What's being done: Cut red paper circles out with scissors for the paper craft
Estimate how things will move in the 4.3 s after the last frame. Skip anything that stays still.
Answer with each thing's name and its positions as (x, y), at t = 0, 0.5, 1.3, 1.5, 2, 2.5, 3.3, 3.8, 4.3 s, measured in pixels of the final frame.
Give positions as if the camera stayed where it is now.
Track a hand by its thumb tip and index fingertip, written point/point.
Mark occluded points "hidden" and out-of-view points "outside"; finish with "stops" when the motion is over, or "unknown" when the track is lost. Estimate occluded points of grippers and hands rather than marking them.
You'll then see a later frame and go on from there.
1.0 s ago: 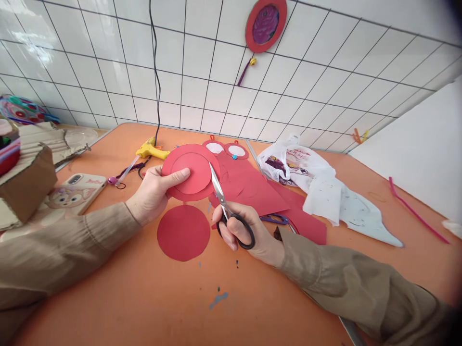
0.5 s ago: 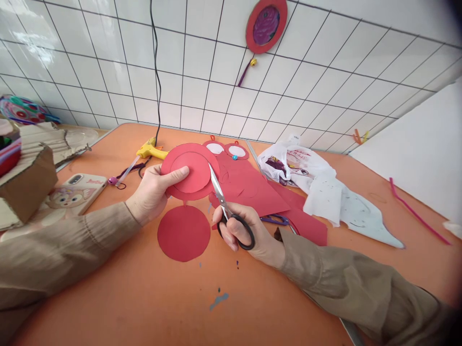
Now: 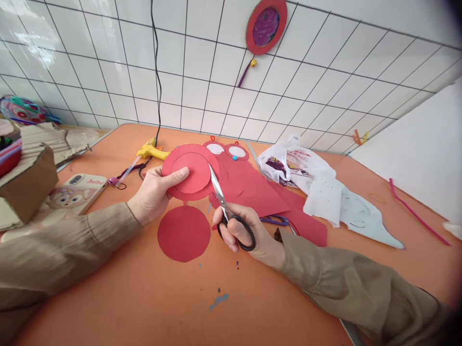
red paper circle with inner outline: (191, 172) (194, 179) (196, 181) (196, 181) (195, 179) (195, 177) (195, 176) (194, 176) (198, 178)
left hand: (191, 168)/(193, 166) (196, 176)/(199, 175) (199, 180)/(201, 178) (198, 180)/(200, 177) (197, 177)/(200, 173) (196, 175)/(198, 172) (195, 174)/(198, 170) (196, 172)/(199, 168) (201, 174)/(202, 173)

